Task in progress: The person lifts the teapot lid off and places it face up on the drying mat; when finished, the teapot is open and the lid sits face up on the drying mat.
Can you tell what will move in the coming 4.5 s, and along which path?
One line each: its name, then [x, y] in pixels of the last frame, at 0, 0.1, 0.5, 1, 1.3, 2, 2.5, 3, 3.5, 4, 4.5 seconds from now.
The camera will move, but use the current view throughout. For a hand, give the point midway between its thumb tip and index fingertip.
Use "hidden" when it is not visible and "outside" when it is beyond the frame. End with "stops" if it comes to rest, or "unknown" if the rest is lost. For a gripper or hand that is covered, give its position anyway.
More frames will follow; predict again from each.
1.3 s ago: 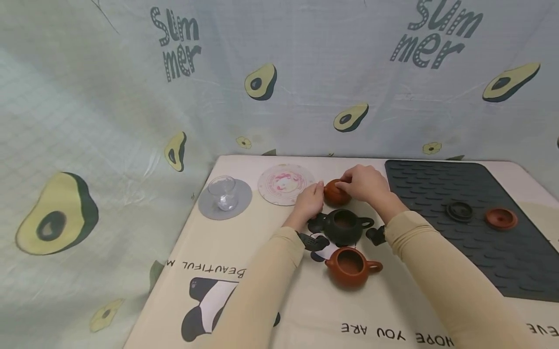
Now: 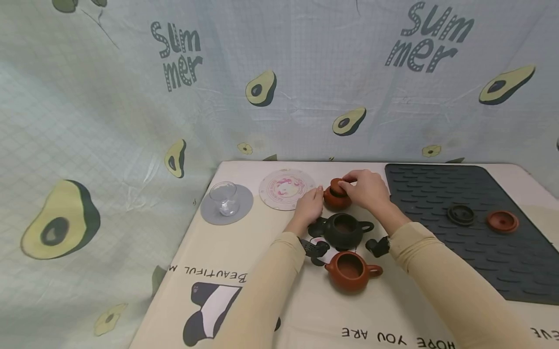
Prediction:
small reddish-brown clay teapot lid: [339, 186] [339, 185] [343, 182] [348, 177] [350, 177] [353, 178] [358, 179] [367, 177] [374, 182] [387, 182] [394, 185]
right hand: [338, 182] [339, 181] [345, 179] [348, 175] [348, 174] [354, 172] [360, 171] [370, 170] [372, 174] [374, 180] [380, 183]

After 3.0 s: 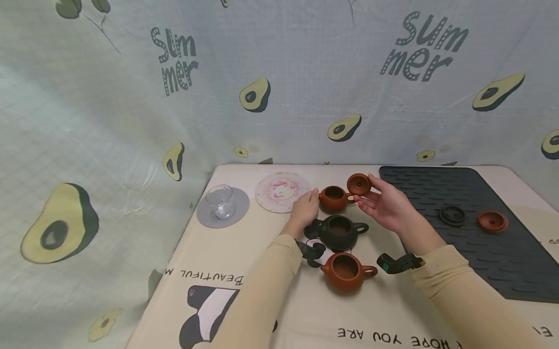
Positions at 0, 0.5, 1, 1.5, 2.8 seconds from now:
small reddish-brown clay teapot lid: [359, 184] [365, 190] [378, 190] [386, 194] [412, 199]
right hand: [362, 177] [363, 182] [366, 188] [372, 191] [404, 195]

